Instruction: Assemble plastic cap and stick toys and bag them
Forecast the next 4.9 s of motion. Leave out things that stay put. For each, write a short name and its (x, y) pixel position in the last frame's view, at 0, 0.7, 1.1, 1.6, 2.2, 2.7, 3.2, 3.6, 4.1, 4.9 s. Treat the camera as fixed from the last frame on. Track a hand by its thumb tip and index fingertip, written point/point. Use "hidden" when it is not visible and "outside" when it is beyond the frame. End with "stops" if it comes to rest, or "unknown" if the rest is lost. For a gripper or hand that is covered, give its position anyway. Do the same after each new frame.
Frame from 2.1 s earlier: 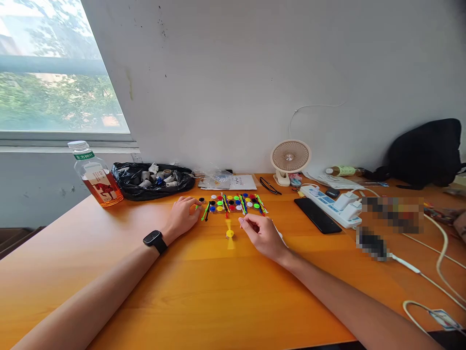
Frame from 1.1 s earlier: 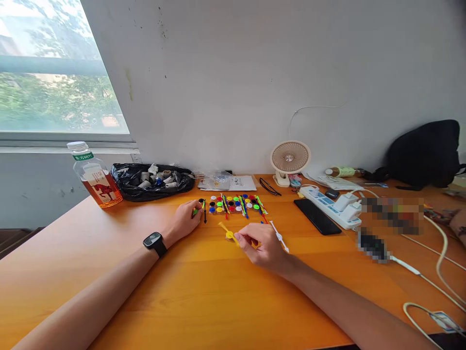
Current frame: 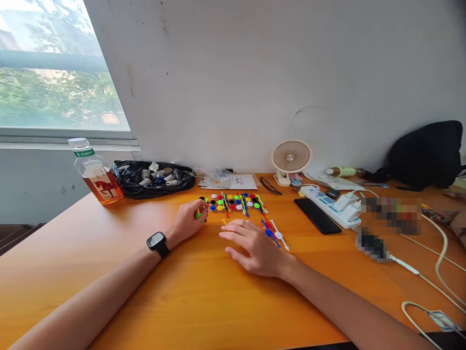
yellow cap and stick toy: (229, 225) (255, 226) (268, 226) (268, 226) hidden hidden hidden hidden hidden hidden
green plastic cap: (197, 214) (221, 235) (219, 229) (229, 233) stops
green plastic stick: (199, 213) (230, 233) (229, 249) (229, 233) (231, 226) stops
left hand: (207, 209)/(209, 209) (230, 234)/(231, 231) (226, 230)/(226, 228) (230, 236)/(233, 231) (227, 229)/(229, 226) (227, 230)/(228, 232) (226, 229)/(230, 229) (226, 232)/(230, 232) (227, 234)/(231, 231) (228, 236)/(232, 232)
right hand: (230, 250)/(220, 238) (244, 230)/(240, 231) (234, 246)/(235, 247) (236, 234)/(235, 237) (240, 226)/(237, 230) (242, 228)/(240, 235) (241, 228)/(239, 236) (240, 231)/(232, 236) (238, 232)/(233, 231) (236, 234)/(233, 226)

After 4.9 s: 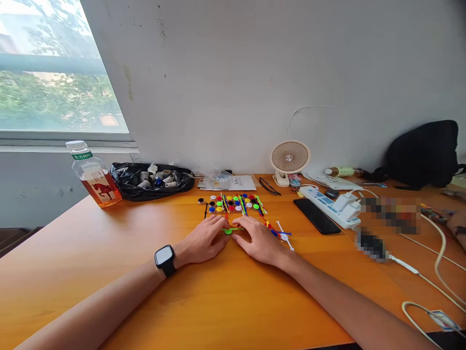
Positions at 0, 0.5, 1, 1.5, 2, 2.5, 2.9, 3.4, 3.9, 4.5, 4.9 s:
green plastic cap: (228, 231) (228, 231) (228, 231) (228, 231) (228, 231) (228, 231) (228, 230) (227, 233) (248, 233) (277, 233) (277, 233)
green plastic stick: (231, 228) (228, 229) (228, 229) (228, 229) (228, 229) (228, 229) (229, 230) (226, 231) (249, 230) (277, 229) (277, 229)
black plastic cap: (200, 200) (199, 205) (197, 210) (196, 214) (196, 215) (196, 215) (196, 216) (196, 216) (197, 218) (228, 232) (230, 232)
black plastic stick: (205, 211) (205, 211) (205, 211) (203, 215) (205, 218) (205, 218) (205, 219) (205, 219) (207, 219) (225, 230) (224, 227)
left hand: (227, 237)/(231, 233) (210, 208)/(212, 206) (201, 210)/(208, 199) (206, 212)/(208, 212) (205, 212)/(201, 215) (204, 212)/(201, 216) (205, 212)/(202, 216) (204, 213)/(202, 216) (204, 213)/(203, 217) (225, 236)/(228, 230) (222, 230)/(225, 230)
right hand: (235, 235)/(232, 227) (239, 222)/(247, 232) (239, 222)/(248, 232) (238, 223)/(249, 237) (238, 225)/(244, 235) (234, 235)/(227, 231) (239, 221)/(239, 218) (238, 224)/(236, 222) (232, 244)/(239, 245) (237, 237)/(232, 231) (235, 242)/(227, 230)

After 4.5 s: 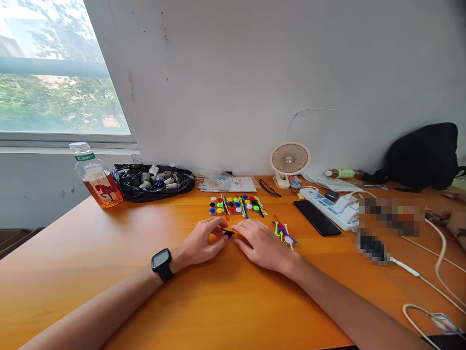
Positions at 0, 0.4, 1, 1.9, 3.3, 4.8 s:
left hand: (225, 237)/(228, 231) (222, 231)/(226, 231) (213, 231)/(210, 230) (218, 227)/(216, 230) (229, 240)/(235, 234) (207, 205)/(211, 207)
right hand: (237, 238)/(232, 232) (235, 244)/(228, 231) (238, 231)/(234, 231) (241, 224)/(238, 227) (237, 230)/(237, 225) (246, 210)/(244, 219)

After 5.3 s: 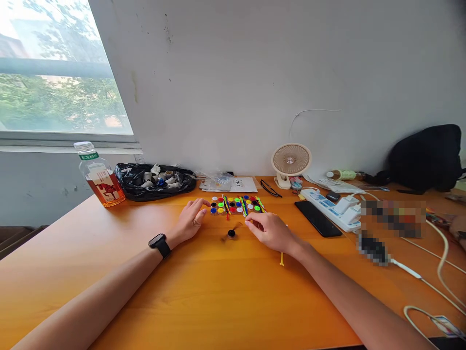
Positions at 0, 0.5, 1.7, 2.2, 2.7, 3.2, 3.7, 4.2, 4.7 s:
left hand: (206, 209)/(210, 208) (201, 209)/(207, 205) (201, 200)/(198, 222) (201, 200)/(204, 199) (199, 204)/(205, 196) (193, 212)/(202, 198) (193, 209)/(203, 199) (204, 208)/(211, 208) (201, 219)/(208, 223)
right hand: (246, 222)/(248, 229) (253, 230)/(259, 234) (257, 218)/(255, 220) (275, 206)/(276, 224) (260, 205)/(274, 219) (274, 205)/(270, 204) (288, 197)/(276, 193) (294, 205)/(289, 212) (279, 208)/(271, 206)

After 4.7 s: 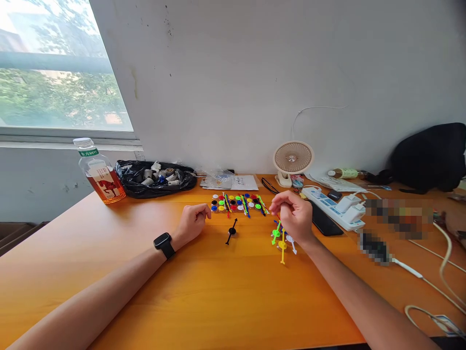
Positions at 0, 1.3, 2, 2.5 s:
yellow cap and stick toy: (282, 246) hidden (237, 231) (237, 236)
green plastic cap: (276, 233) (258, 245) (225, 239) (225, 237)
green plastic stick: (276, 233) (258, 247) (227, 239) (225, 237)
white cap and stick toy: (291, 239) hidden (248, 237) (247, 234)
red cap and stick toy: hidden (255, 233) (221, 230) (219, 233)
left hand: (202, 217)/(208, 220) (231, 242)/(236, 224) (234, 246)/(237, 224) (234, 241)/(235, 231)
right hand: (281, 207)/(273, 204) (262, 259)/(250, 245) (237, 243)/(232, 218) (242, 241)/(235, 233)

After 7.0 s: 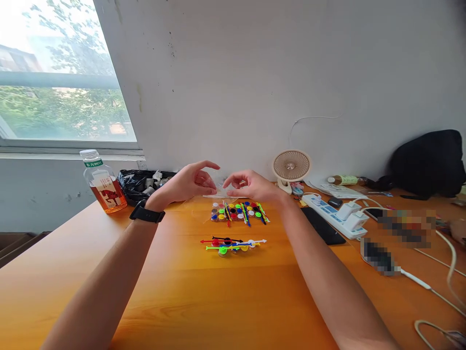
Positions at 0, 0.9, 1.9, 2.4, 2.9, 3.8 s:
clear plastic bag: (222, 192) (222, 200) (222, 198) (224, 199) (230, 207) (232, 209)
left hand: (218, 193)/(221, 172) (215, 202)/(230, 192) (196, 204)/(196, 197) (198, 196)/(199, 194) (216, 220)/(239, 207) (224, 219)/(236, 222)
right hand: (225, 194)/(225, 189) (239, 215)/(225, 203) (251, 227)/(219, 199) (254, 230)/(218, 200) (254, 244)/(215, 218) (245, 250)/(208, 222)

